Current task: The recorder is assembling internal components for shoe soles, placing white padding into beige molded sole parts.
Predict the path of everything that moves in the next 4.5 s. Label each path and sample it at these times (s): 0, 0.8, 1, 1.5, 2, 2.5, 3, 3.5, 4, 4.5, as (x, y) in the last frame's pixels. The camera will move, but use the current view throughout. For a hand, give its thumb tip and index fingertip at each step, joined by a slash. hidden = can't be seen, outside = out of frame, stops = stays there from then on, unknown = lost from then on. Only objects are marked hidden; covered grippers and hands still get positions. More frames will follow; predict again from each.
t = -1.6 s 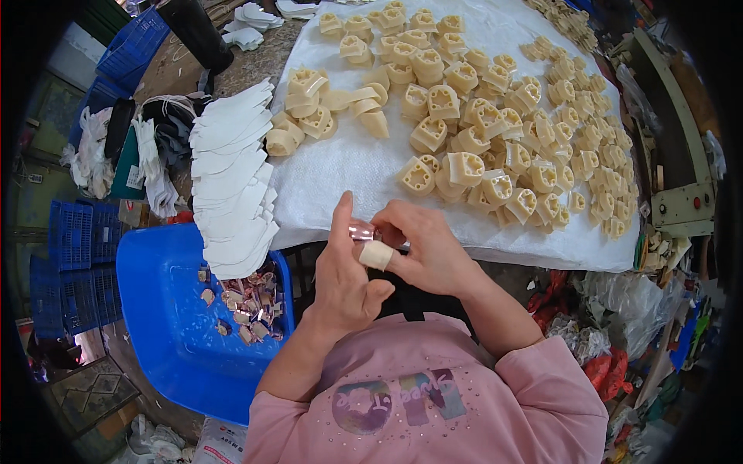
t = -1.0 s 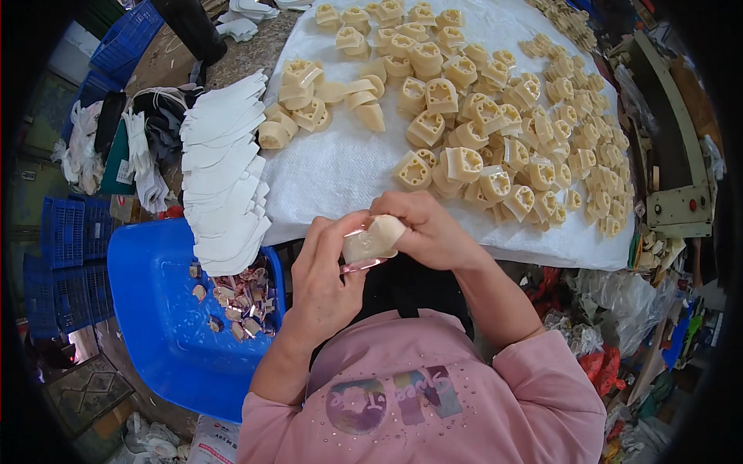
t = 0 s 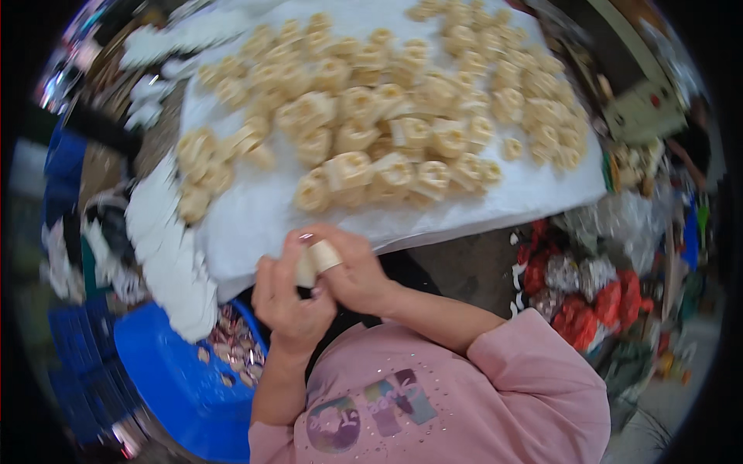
beige heel wrapped in pink foil: (306, 262) (353, 227) (367, 231) (376, 236) (324, 271) (322, 268) (328, 272) (339, 277) (354, 291) (334, 271)
scissors with yellow and green handles: (608, 174) (609, 169) (601, 161) (594, 211) (421, 249) (412, 246) (416, 250) (425, 250) (443, 261) (535, 270)
left hand: (310, 272)/(294, 237) (323, 222)/(342, 186) (340, 226)/(346, 190) (367, 250)/(361, 203) (334, 289)/(315, 245) (343, 285)/(312, 246) (328, 284)/(322, 243) (319, 285)/(338, 246) (334, 281)/(363, 261) (312, 261)/(335, 239)
right hand: (322, 264)/(300, 235) (612, 176)/(619, 167) (606, 169)/(612, 156) (586, 182)/(610, 160) (443, 267)/(431, 215) (439, 265)/(420, 215) (430, 270)/(420, 222) (434, 268)/(426, 223) (440, 273)/(438, 236) (516, 268)/(542, 240)

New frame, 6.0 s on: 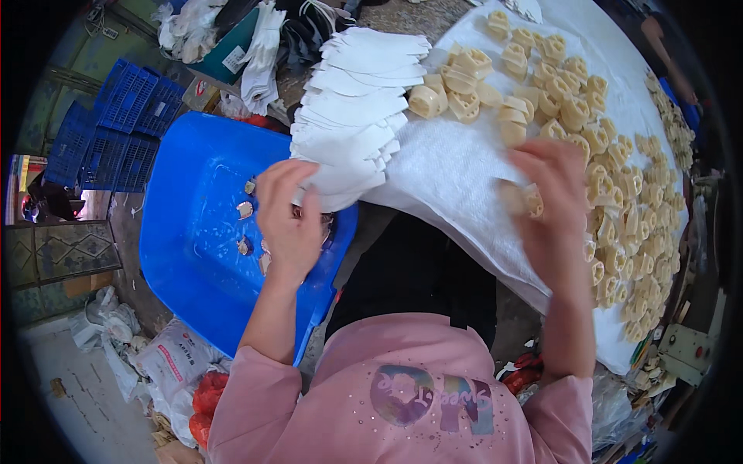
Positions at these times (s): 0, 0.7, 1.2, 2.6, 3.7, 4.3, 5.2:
white strip with pink foil backing: (340, 195) (340, 195) (340, 195) (353, 164) (401, 181) (413, 186) (415, 183)
beige molded heel: (512, 132) (512, 132) (512, 132) (512, 132) (512, 132) (486, 139) (470, 175)
beige molded heel: hidden hidden hidden hidden (532, 102) (520, 126) (502, 156)
beige molded heel: hidden hidden hidden hidden (526, 113) (491, 126) (490, 154)
left hand: (310, 190)/(314, 169) (358, 162)/(367, 148) (357, 166)/(366, 150) (348, 166)/(357, 144) (375, 174)/(402, 172) (375, 172)/(402, 168) (364, 174)/(384, 158)
right hand: (512, 189)/(512, 158) (424, 107)/(413, 103) (403, 121)/(387, 113) (392, 125)/(382, 118) (416, 213)/(420, 195) (478, 167)/(480, 158) (447, 200)/(441, 171)

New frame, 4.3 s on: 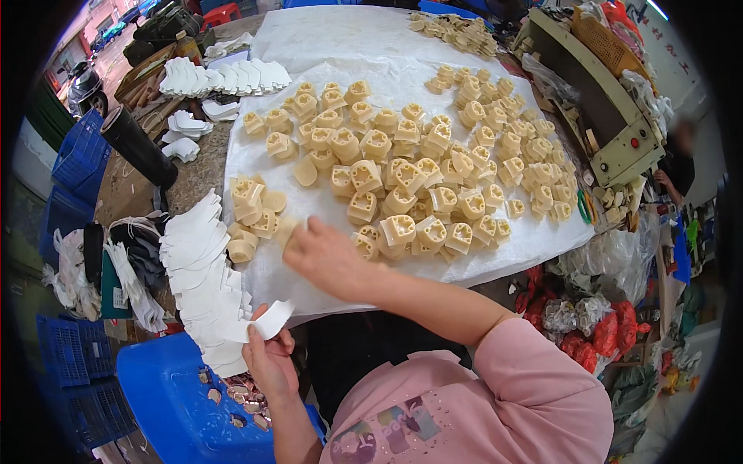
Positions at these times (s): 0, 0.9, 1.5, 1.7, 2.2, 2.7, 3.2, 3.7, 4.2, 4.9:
white strip with pink foil backing: (262, 325) (258, 323) (272, 328) (273, 331) (280, 335) (289, 322) (305, 316) (313, 322) (303, 326) (333, 318)
beige molded heel: (293, 238) (303, 271) (314, 322) (317, 328) (313, 325) (304, 314) (313, 311) (325, 325) (312, 328) (332, 331)
beige molded heel: (300, 212) (315, 235) (320, 242) stops
beige molded heel: (287, 229) (303, 245) (305, 251) stops
left hand: (248, 323)/(264, 304) (243, 332)/(248, 308) (279, 330)/(291, 303) (283, 332)/(297, 301) (290, 338)/(300, 306) (279, 330)/(288, 315) (307, 326)/(302, 308) (316, 327)/(310, 321) (315, 334)/(310, 331) (329, 341)/(325, 340)
right hand: (307, 258)/(303, 251) (308, 297)/(286, 285) (324, 314)/(313, 302) (322, 318)/(311, 316) (321, 311)/(306, 309) (330, 320)/(316, 319) (334, 316)/(326, 316) (337, 329)/(324, 321) (329, 336)/(320, 329) (359, 308)/(343, 308)

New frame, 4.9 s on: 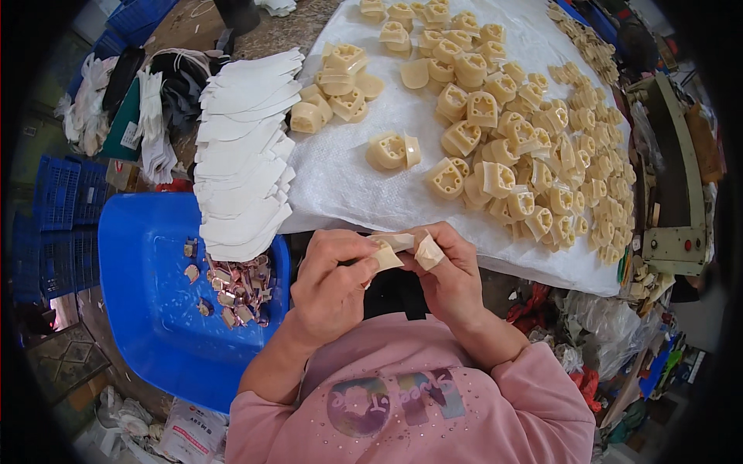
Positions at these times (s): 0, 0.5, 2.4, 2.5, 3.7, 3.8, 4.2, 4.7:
white strip with pink foil backing: (391, 241) (379, 234) hidden hidden (368, 225) (352, 227) (385, 245) (384, 266)
beige molded heel: (383, 256) (374, 243) (383, 249) (381, 249) (372, 242) (369, 239) (382, 237) (384, 251)
left hand: (370, 266)/(373, 264) (365, 251)/(358, 249) (376, 247)/(385, 204) (375, 245)/(384, 204) (360, 242)/(354, 193) (329, 247)/(343, 181) (395, 259)/(376, 211) (396, 256)/(391, 224)
right hand: (424, 243)/(404, 235) (402, 236)/(383, 224) (385, 264)/(380, 225) (383, 263)/(377, 227) (382, 244)/(360, 213) (385, 241)/(368, 207) (399, 240)/(389, 220) (401, 228)/(393, 232)

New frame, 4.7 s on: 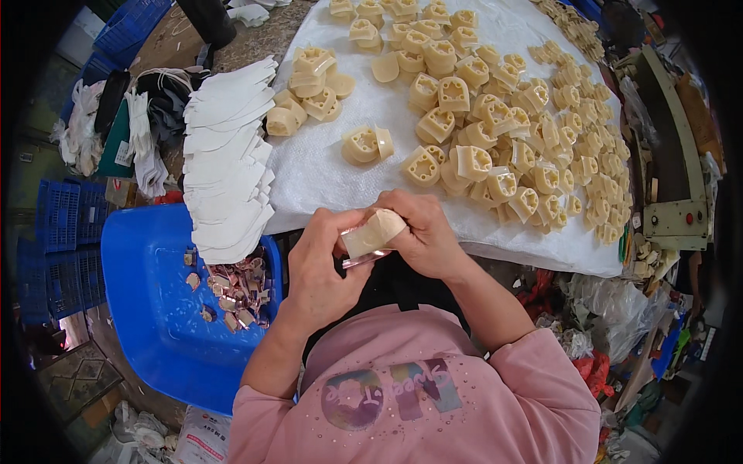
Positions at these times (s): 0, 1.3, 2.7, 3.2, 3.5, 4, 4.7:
white strip with pink foil backing: (363, 258) (318, 214) (281, 250) (219, 302) hidden hidden hidden
beige molded heel: (362, 242) (313, 236) (289, 231) (217, 287) hidden hidden hidden
left hand: (375, 247)/(365, 215) (334, 241)/(298, 226) (309, 233)/(274, 218) (231, 282)/(205, 277) (250, 294)/(224, 279) (229, 248)/(199, 222) (231, 248)/(207, 222)
right hand: (377, 219)/(371, 223) (484, 314)/(486, 315) (475, 313)/(476, 315) (481, 323)/(484, 328) (387, 260)/(374, 247) (234, 238)/(215, 229) (238, 229)/(224, 231)

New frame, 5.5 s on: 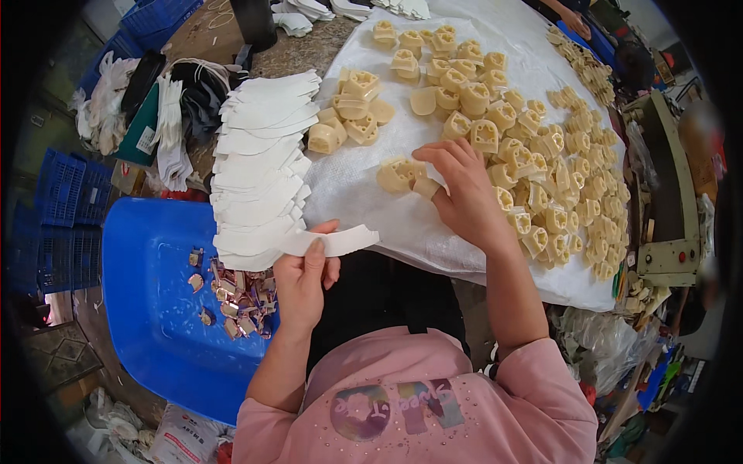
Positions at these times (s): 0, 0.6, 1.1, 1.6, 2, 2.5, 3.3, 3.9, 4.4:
white strip with pink foil backing: (329, 242) (350, 194) (348, 232) (341, 250) (346, 255) (366, 246) (391, 253) (391, 256) (422, 245)
beige molded heel: (416, 174) (406, 178) (419, 255) (392, 266) (384, 264) (379, 246) (396, 261) (372, 264) (396, 272)
left hand: (317, 238)/(335, 224) (337, 193)/(353, 171) (343, 233)/(363, 213) (350, 257)/(377, 230) (356, 264)/(370, 234) (347, 254)/(352, 243) (382, 263)/(379, 252) (359, 274)/(370, 272) (390, 281)/(390, 280)
right hand: (419, 190)/(413, 165) (417, 181)/(406, 170) (411, 261)/(424, 227) (392, 256)/(401, 251) (388, 260)/(395, 251) (402, 260)/(392, 243) (400, 267)/(392, 259) (386, 274)/(385, 265) (428, 260)/(414, 248)

